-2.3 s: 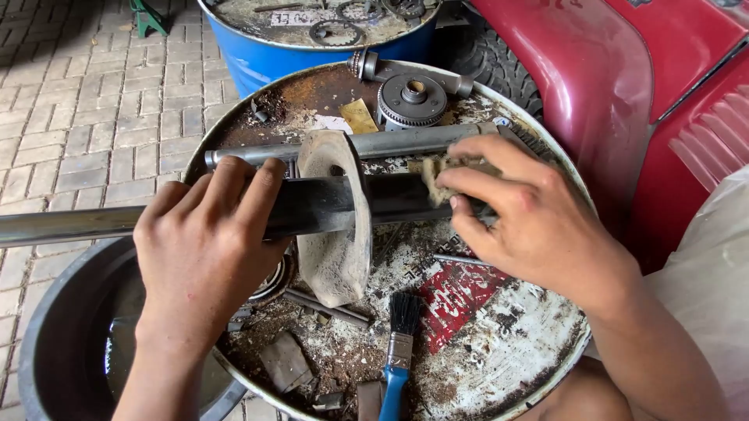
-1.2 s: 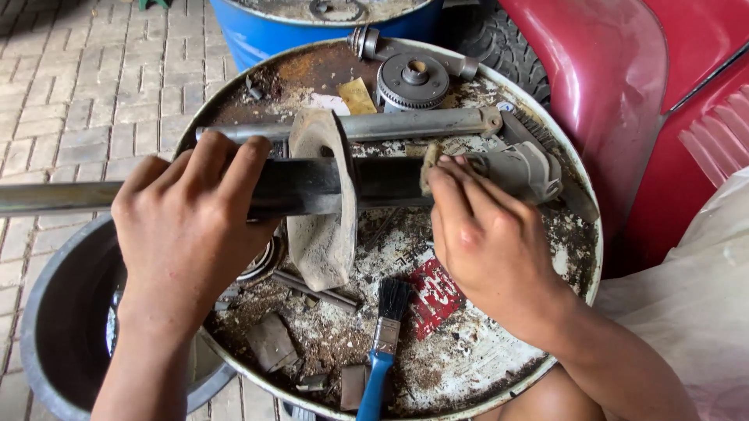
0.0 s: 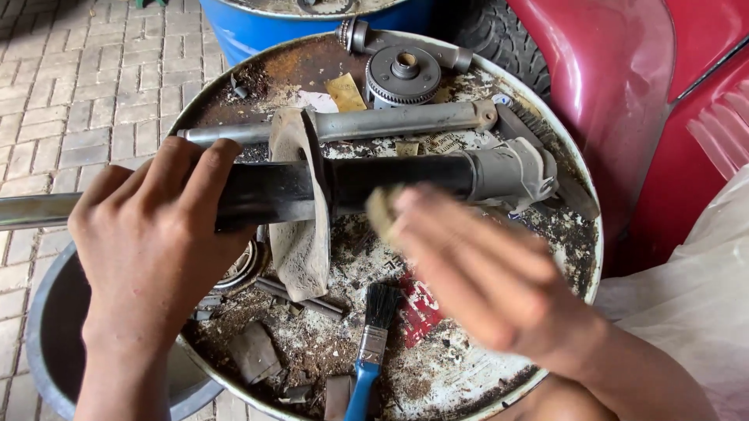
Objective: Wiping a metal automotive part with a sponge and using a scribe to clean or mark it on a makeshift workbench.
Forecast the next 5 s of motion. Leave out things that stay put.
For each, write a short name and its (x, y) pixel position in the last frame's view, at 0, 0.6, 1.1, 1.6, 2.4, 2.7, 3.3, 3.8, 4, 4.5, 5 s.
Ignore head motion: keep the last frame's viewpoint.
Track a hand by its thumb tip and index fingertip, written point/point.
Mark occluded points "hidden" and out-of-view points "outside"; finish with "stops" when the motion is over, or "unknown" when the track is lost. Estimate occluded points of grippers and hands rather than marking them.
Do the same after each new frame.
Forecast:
black shock absorber strut: (298, 191) (299, 191) (296, 189) (297, 191) (300, 191) (298, 192) (295, 192) (291, 192) (292, 193) (295, 195) (283, 198)
dirty yellowish sponge: (384, 213) (388, 190) (373, 191) (432, 173) (372, 174) (349, 244) (330, 167) (348, 115) (325, 130) (360, 176) (325, 179)
left hand: (245, 175)/(225, 156) (236, 175)/(222, 164) (241, 172)/(222, 165) (254, 173)/(227, 156) (224, 178)/(232, 150) (261, 165)/(231, 152) (254, 174)/(235, 148) (236, 179)/(233, 146) (246, 179)/(235, 146) (239, 180)/(231, 153) (265, 175)/(233, 149)
right hand: (384, 224)/(393, 224) (371, 220)/(364, 229) (352, 219)/(346, 227) (424, 205)/(410, 199) (353, 211)/(349, 218) (364, 272)/(353, 272) (341, 181)/(328, 158) (346, 123)/(340, 103) (339, 143)/(328, 129) (383, 177)/(371, 169) (350, 207)/(337, 189)

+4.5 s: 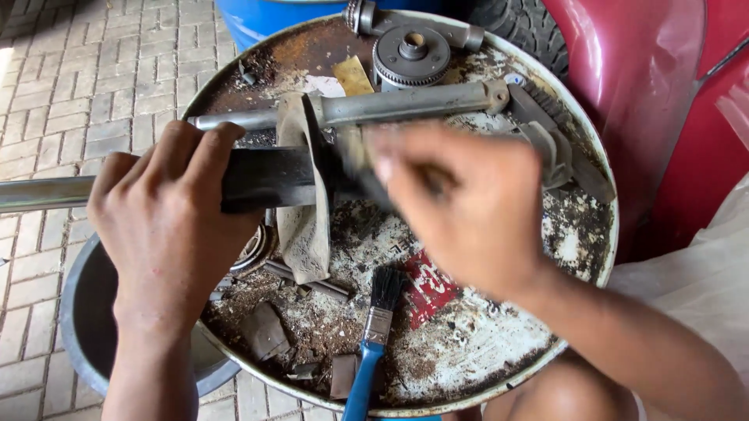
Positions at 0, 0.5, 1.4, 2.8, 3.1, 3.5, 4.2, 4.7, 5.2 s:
black shock absorber strut: (298, 177) (287, 179) (300, 175) (302, 173) (303, 168) (298, 163) (297, 141) (301, 145) (307, 174)
dirty yellowish sponge: (357, 154) (321, 157) (341, 159) (338, 158) (342, 198) (371, 153) (335, 186) (335, 205) (382, 109)
left hand: (243, 162)/(235, 135) (269, 158)/(237, 132) (244, 163)/(234, 135) (280, 204)/(213, 126) (281, 202)/(214, 121) (285, 202)/(222, 124) (278, 173)/(216, 114) (278, 173)/(224, 106) (284, 207)/(219, 142)
right hand: (380, 155)/(368, 148) (347, 186)/(334, 168) (348, 185)/(342, 184) (345, 179)/(345, 183) (346, 210)/(354, 228) (383, 156)/(400, 162) (341, 203)/(352, 218) (344, 210)/(355, 237) (376, 100)/(397, 96)

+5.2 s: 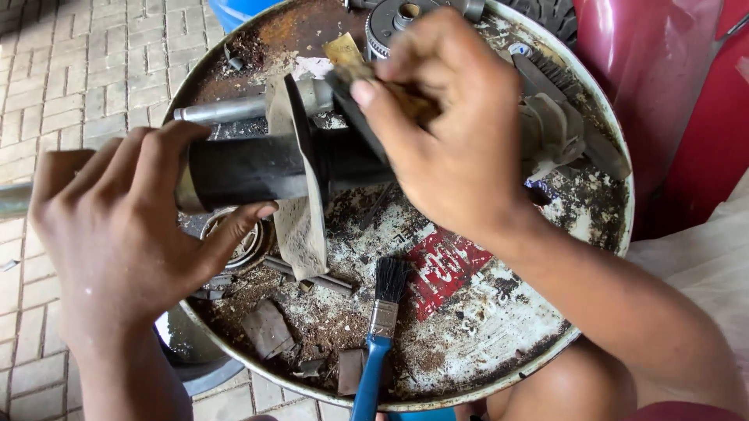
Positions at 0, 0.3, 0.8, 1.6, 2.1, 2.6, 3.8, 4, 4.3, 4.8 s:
black shock absorber strut: (295, 166) (292, 168) (294, 180) (288, 216) (299, 215) (281, 201) (298, 168) stops
dirty yellowish sponge: (369, 91) (291, 60) (315, 222) (285, 197) (329, 331) (283, 193) (405, 188) (434, 198) (349, 177) (424, 173)
left hand: (272, 203)/(198, 137) (273, 200)/(191, 139) (268, 207)/(185, 158) (276, 239)/(188, 184) (271, 248)/(189, 192) (270, 233)/(185, 173) (274, 202)/(190, 144) (278, 201)/(190, 143) (276, 202)/(192, 140) (279, 198)/(197, 143)
right hand: (361, 81)/(384, 75) (303, 66)/(317, 50) (337, 235)/(349, 229) (328, 210)/(344, 218) (350, 346)/(372, 352) (319, 210)/(331, 218) (385, 226)/(381, 240) (419, 232)/(410, 240) (337, 237)/(341, 244) (390, 224)/(395, 228)

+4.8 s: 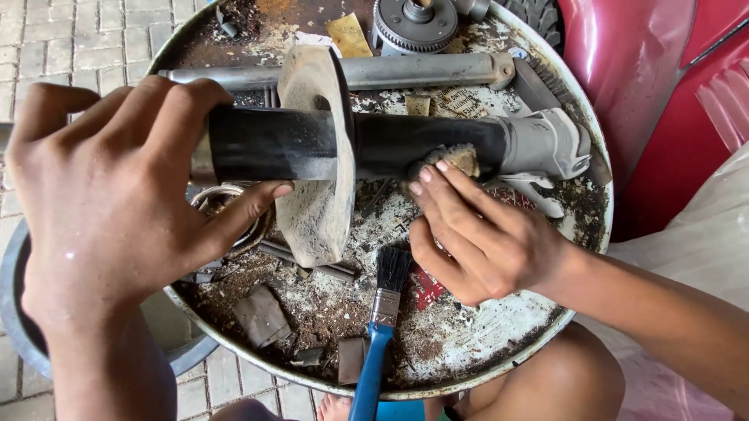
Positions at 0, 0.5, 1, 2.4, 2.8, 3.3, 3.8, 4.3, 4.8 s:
black shock absorber strut: (322, 145) (322, 144) (328, 144) (319, 108) (313, 98) (318, 95) (318, 96) (314, 90) (314, 91)
dirty yellowish sponge: (449, 163) (429, 160) (441, 165) (367, 133) (439, 122) (422, 102) (394, 121) (389, 69) (371, 51)
left hand: (298, 177)/(210, 109) (289, 183)/(214, 105) (289, 185)/(222, 112) (309, 159)/(200, 90) (304, 155)/(195, 74) (304, 116)/(203, 73) (299, 106)/(202, 78) (312, 120)/(204, 55) (321, 132)/(195, 81)
right hand: (411, 212)/(414, 216) (396, 189)/(395, 207) (404, 187)/(409, 203) (346, 153)/(339, 168) (418, 138)/(410, 157) (408, 124)/(405, 141) (381, 91)/(373, 104) (381, 70)/(375, 71) (349, 30)/(359, 41)

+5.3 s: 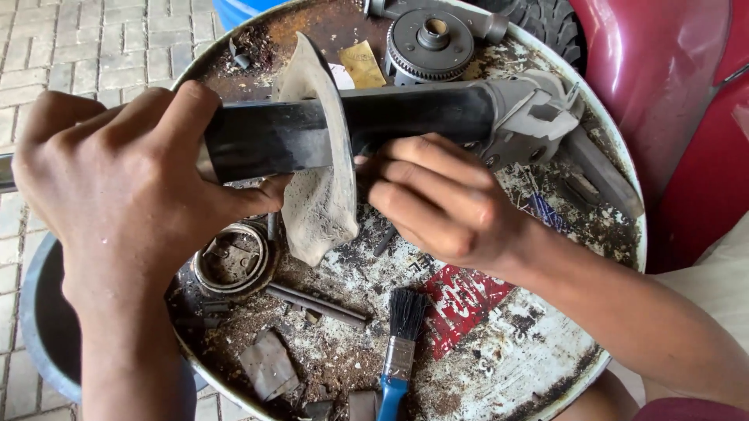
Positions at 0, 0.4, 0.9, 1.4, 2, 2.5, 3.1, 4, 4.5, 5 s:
black shock absorber strut: (323, 132) (322, 138) (336, 176) (340, 180) (340, 177) (341, 174) (341, 176) (342, 174) (348, 167) (336, 171)
dirty yellowish sponge: (367, 167) (371, 164) (504, 102) (482, 130) (494, 152) (449, 195) (464, 173) (493, 132) (454, 216) (444, 132)
left hand: (335, 177)/(198, 126) (315, 161)/(200, 135) (337, 209)/(207, 176) (334, 207)/(207, 171) (324, 197)/(213, 179) (297, 178)/(218, 179) (319, 188)/(215, 172) (317, 187)/(215, 178) (306, 180)/(215, 168) (299, 180)/(211, 164)
right hand: (370, 165)/(376, 191) (397, 154)/(389, 185) (473, 105)/(482, 98) (477, 139)/(467, 129) (484, 183)/(467, 176) (458, 211)/(434, 211) (448, 142)/(422, 120) (480, 171)/(475, 147) (461, 243)/(444, 222) (451, 149)/(432, 131)

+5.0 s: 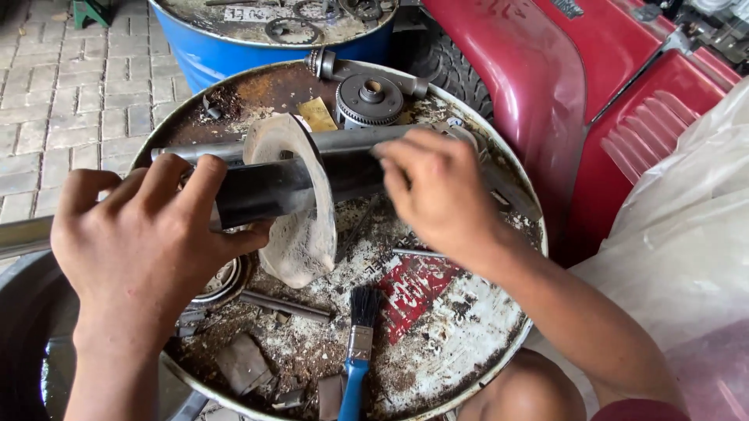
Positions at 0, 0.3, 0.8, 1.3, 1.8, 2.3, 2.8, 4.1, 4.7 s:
black shock absorber strut: (302, 185) (296, 178) (284, 157) (271, 148) stops
dirty yellowish sponge: (379, 152) (366, 142) (344, 127) (346, 119) (353, 131) (333, 171) (352, 136) (311, 161) (344, 141)
left hand: (272, 194)/(204, 179) (268, 192)/(198, 176) (260, 176)/(194, 141) (254, 179)/(188, 131) (236, 184)/(184, 138) (267, 181)/(190, 142) (263, 176)/(195, 136) (261, 178)/(193, 139) (274, 183)/(193, 137)
right hand: (386, 163)/(371, 151) (356, 175)/(341, 173) (347, 147)/(335, 145) (353, 155)/(337, 140) (355, 152)/(339, 149) (312, 171)/(307, 157) (344, 133)/(342, 119) (309, 185)/(314, 183) (344, 137)/(340, 117)

